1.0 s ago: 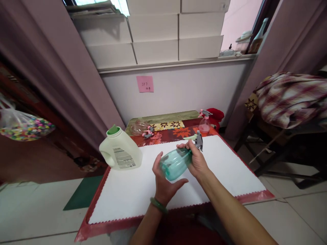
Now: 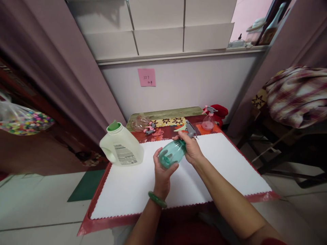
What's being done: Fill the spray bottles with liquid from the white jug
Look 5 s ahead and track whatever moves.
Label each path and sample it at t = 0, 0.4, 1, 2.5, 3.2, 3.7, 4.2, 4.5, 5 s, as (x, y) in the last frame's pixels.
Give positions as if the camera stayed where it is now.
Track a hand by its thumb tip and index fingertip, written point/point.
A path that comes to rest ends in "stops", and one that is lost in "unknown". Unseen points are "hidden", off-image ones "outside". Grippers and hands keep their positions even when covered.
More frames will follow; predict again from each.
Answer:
translucent green spray bottle body: (172, 154) (174, 156) (169, 163) (174, 145) stops
grey and green trigger spray head with tube: (188, 129) (187, 127) (209, 119) (203, 142) stops
white jug with green spout: (123, 146) (123, 146) (123, 146) (123, 146) (121, 148) (126, 146) (136, 153) (137, 152) (135, 155)
left hand: (177, 163)/(162, 149) (159, 154)/(179, 159) (158, 159)/(168, 162) (176, 161)/(162, 147) (111, 148)/(107, 148) (113, 144)/(113, 142) (123, 149)/(124, 150) (128, 150)/(130, 147) (117, 162)/(118, 156)
right hand: (179, 130)/(178, 137) (179, 129)/(181, 137) (206, 110)/(203, 121) (170, 153)/(179, 139) (173, 158)/(187, 144) (177, 153)/(189, 143) (157, 166)/(166, 147) (150, 155)/(159, 141) (152, 154)/(160, 145)

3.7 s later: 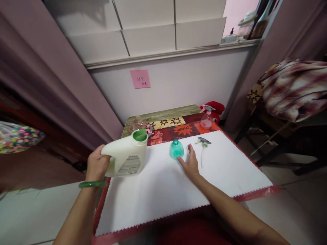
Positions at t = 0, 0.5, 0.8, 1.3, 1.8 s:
white jug with green spout: (126, 156) (138, 162) (138, 162) (137, 164) (136, 162)
left hand: (112, 154)/(112, 152) (124, 159)/(125, 160) (129, 160)/(130, 157) (118, 173)/(119, 166) (118, 165)/(117, 159)
right hand: (179, 157)/(190, 144) (160, 173)/(168, 151) (153, 163)/(160, 147) (154, 162)/(161, 150) (158, 153)/(161, 145)

